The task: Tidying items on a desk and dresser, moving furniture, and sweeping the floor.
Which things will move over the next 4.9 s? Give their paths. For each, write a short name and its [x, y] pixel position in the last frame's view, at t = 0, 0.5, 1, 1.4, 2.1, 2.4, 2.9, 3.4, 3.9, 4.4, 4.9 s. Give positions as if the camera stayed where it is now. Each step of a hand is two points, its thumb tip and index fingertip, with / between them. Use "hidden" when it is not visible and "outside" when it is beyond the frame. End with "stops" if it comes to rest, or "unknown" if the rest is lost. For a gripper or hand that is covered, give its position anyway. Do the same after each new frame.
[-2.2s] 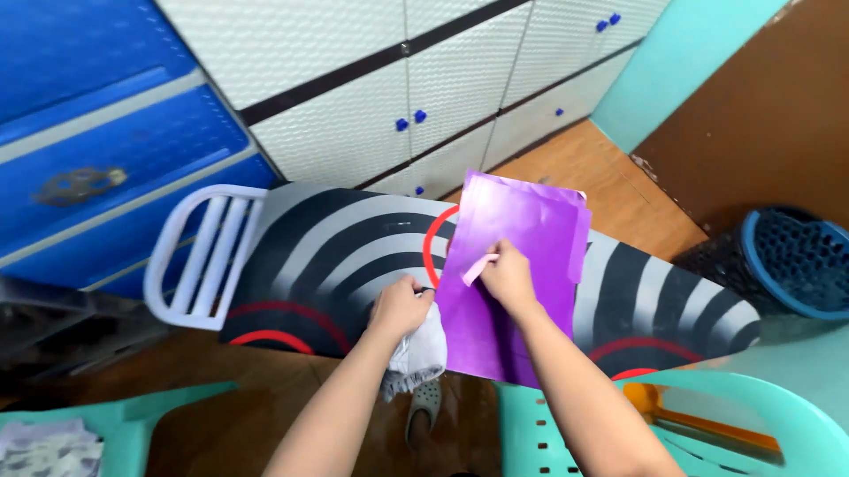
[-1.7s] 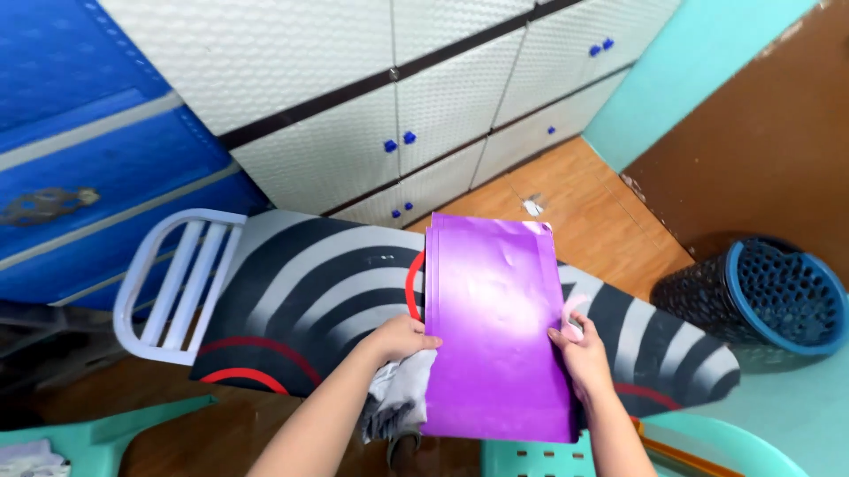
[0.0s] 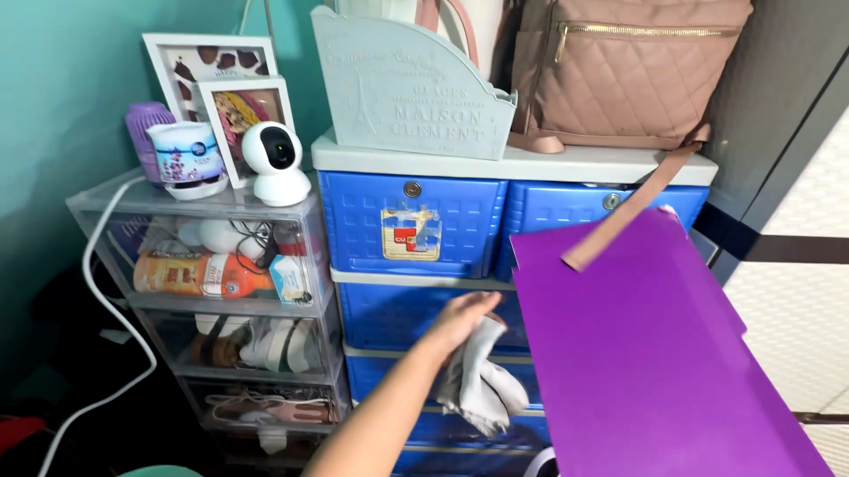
purple folders: hidden [695, 461] outside [693, 434] outside hidden outside outside outside outside outside
light gray garment: [480, 382] outside outside outside [606, 226] [691, 110] outside outside outside outside outside
left hand: [499, 298]/[506, 304] [568, 424]/[584, 415] outside/[616, 441] [580, 429]/[601, 410] [741, 121]/[724, 114] outside outside outside outside outside outside

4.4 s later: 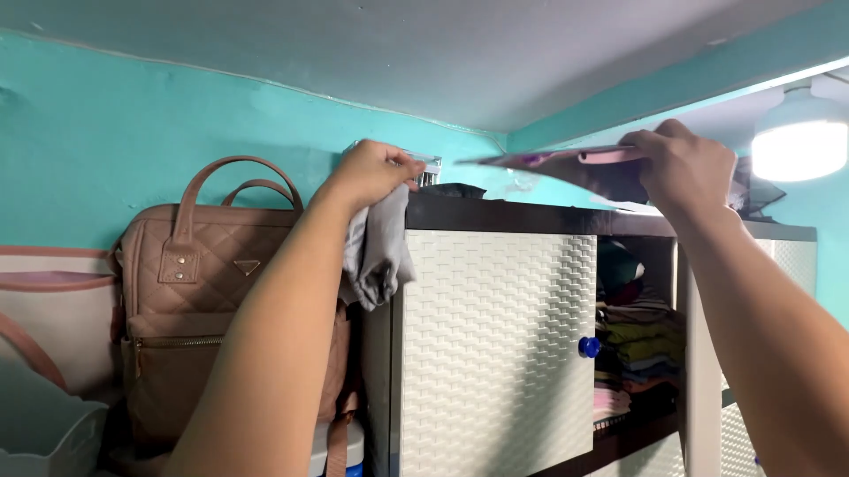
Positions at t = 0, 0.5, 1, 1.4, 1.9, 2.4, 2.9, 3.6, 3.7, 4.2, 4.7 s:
purple folders: [564, 167] [548, 162] [556, 161] [575, 149] [566, 139] [558, 164] [498, 174] [504, 159] [511, 149] [486, 136] [409, 120]
light gray garment: [378, 249] [377, 206] [380, 199] [369, 204] [369, 178] [371, 205] [364, 231] [385, 224] [391, 220] [369, 205] [318, 195]
pink wristwatch: [608, 156] [612, 153] [647, 154] [671, 147] [666, 131] [602, 145] [549, 156] [554, 151] [573, 113] [563, 172] [522, 185]
black pouch: [451, 191] [451, 191] [456, 180] [460, 171] [510, 167] hidden hidden hidden hidden hidden hidden
left hand: [419, 171]/[412, 172] [440, 188]/[431, 177] [423, 188]/[428, 179] [445, 172]/[447, 164] [460, 171]/[489, 149] [423, 142]/[425, 147] [446, 184]/[447, 162] [463, 173]/[438, 162] [469, 167]/[439, 162] [398, 119]/[409, 117] [314, 97]/[324, 88]
right hand: [651, 158]/[628, 141] [656, 160]/[629, 139] [665, 155]/[648, 134] [675, 150]/[668, 131] [690, 134]/[670, 114] [631, 134]/[611, 120] [564, 149]/[540, 138] [569, 152]/[556, 137] [558, 139]/[543, 127] [589, 172]/[574, 157] [553, 190]/[537, 182]

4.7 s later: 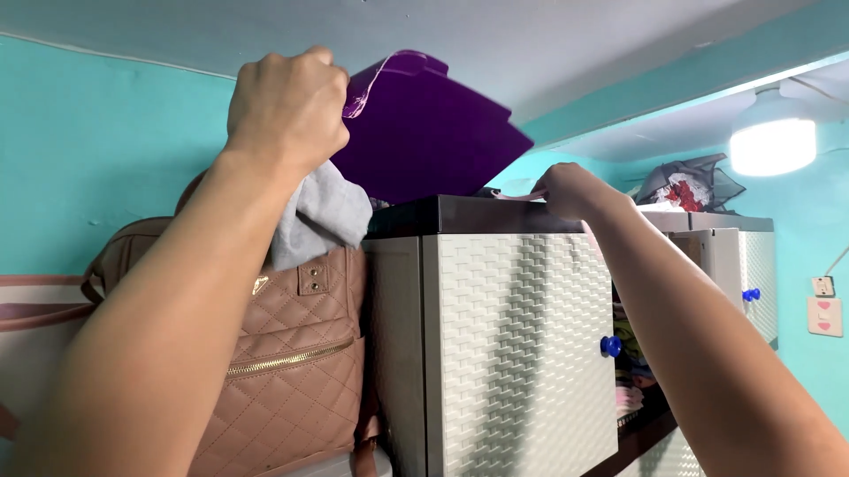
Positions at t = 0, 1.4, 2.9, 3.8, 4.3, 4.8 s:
purple folders: [418, 133] [391, 145] hidden hidden hidden hidden
light gray garment: [321, 215] [286, 246] [456, 278] [464, 295] outside outside
pink wristwatch: [520, 196] [511, 153] hidden [652, 268] [640, 353] outside
red pen: hidden [503, 143] [638, 152] [650, 175] [731, 377] [599, 372]
black pouch: hidden [510, 178] [638, 177] [655, 196] stops
white cabinet door with blue knob: [716, 272] [716, 272] [716, 272] [716, 272] [702, 331] [724, 339]
left hand: [317, 108]/[326, 98] [311, 129]/[329, 118] [461, 167]/[448, 165] [482, 170]/[460, 175] [484, 325]/[459, 315] outside/[463, 472]
right hand: [552, 200]/[534, 193] [530, 173]/[528, 169] [648, 174]/[665, 164] [624, 195]/[631, 218] [714, 412]/[704, 409] [596, 408]/[589, 427]

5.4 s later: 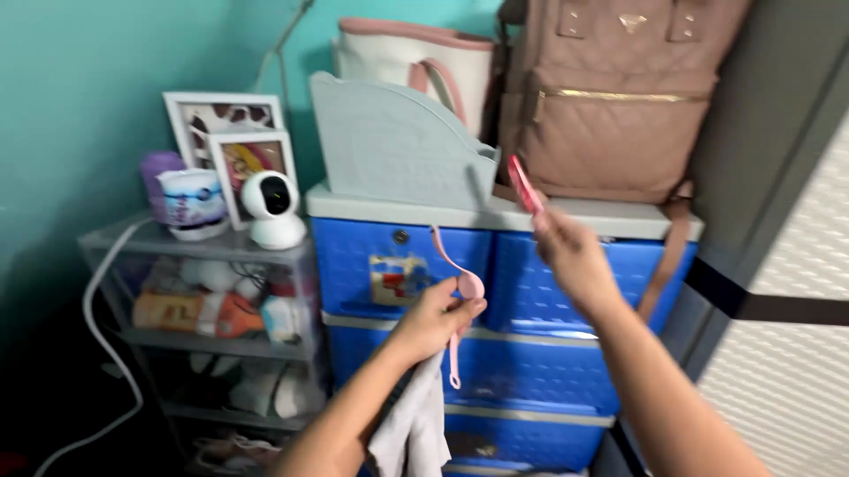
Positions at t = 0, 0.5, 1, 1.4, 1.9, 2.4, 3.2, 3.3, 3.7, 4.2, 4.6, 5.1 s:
light gray garment: [414, 421] [322, 347] [313, 459] [221, 442] [176, 464] [228, 460] outside outside outside hidden outside outside
pink wristwatch: [470, 286] [371, 219] [354, 348] [296, 373] [241, 392] [212, 324] [314, 443] [340, 457] outside hidden hidden hidden
red pen: [525, 189] [426, 134] [364, 321] [294, 349] [227, 384] [213, 309] [317, 424] [342, 435] outside outside outside hidden
clear plastic box door: [212, 302] [212, 302] [212, 302] [211, 286] [187, 305] [209, 308] [236, 305] [236, 305] hidden hidden hidden hidden
left hand: [485, 305]/[484, 298] [378, 235]/[374, 237] [346, 360]/[353, 337] [229, 347]/[216, 325] [192, 365]/[171, 349] [218, 350]/[211, 351] [281, 433]/[298, 441] [315, 449]/[331, 455] outside outside outside outside
right hand: [542, 217]/[531, 223] [433, 178]/[422, 169] [351, 359]/[362, 349] [298, 364]/[290, 366] [252, 397]/[247, 395] [229, 325]/[226, 309] [331, 453]/[317, 446] [355, 470]/[343, 458] outside unknown

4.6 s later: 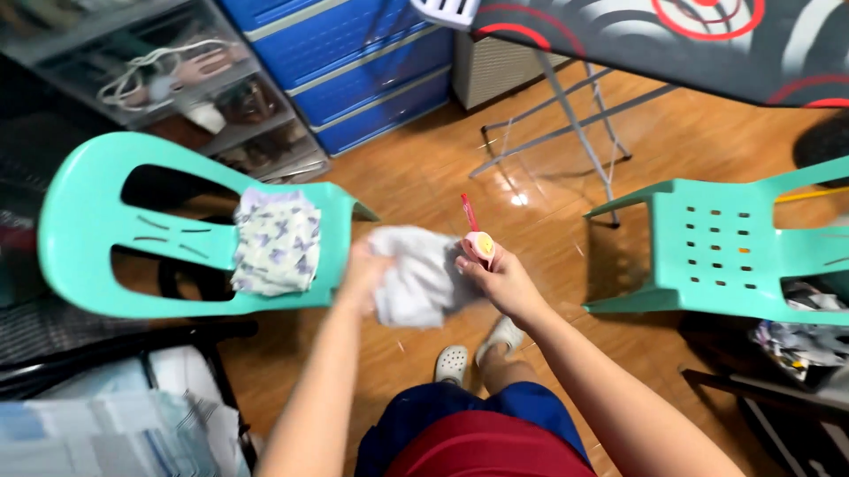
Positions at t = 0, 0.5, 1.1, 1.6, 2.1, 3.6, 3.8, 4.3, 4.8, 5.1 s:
light gray garment: [418, 276] [305, 231] stops
pink wristwatch: [482, 246] [689, 394] outside outside outside outside outside outside outside hidden
red pen: [471, 220] [709, 383] outside outside outside outside outside outside outside hidden
brown woven cabinet door: hidden hidden outside outside outside [847, 436] [847, 436] [847, 436] outside outside
left hand: [393, 258]/[396, 236] [490, 268]/[464, 242] outside outside outside outside outside outside outside [808, 461]/[831, 457]
right hand: [464, 261]/[464, 256] [662, 384]/[656, 382] outside outside outside outside outside outside outside outside

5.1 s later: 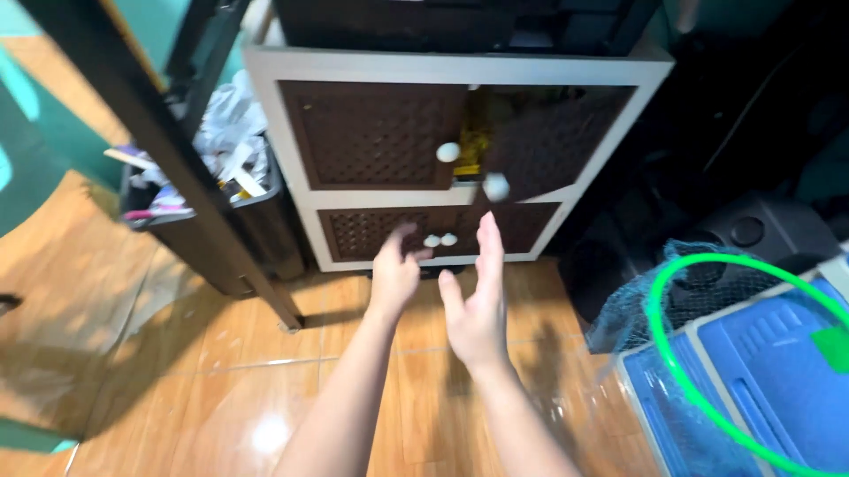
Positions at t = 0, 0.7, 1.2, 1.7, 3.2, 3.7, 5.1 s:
brown woven cabinet door: [547, 139] outside hidden hidden hidden hidden hidden
left hand: [411, 257]/[412, 226] outside unknown
right hand: [454, 269]/[507, 215] outside unknown

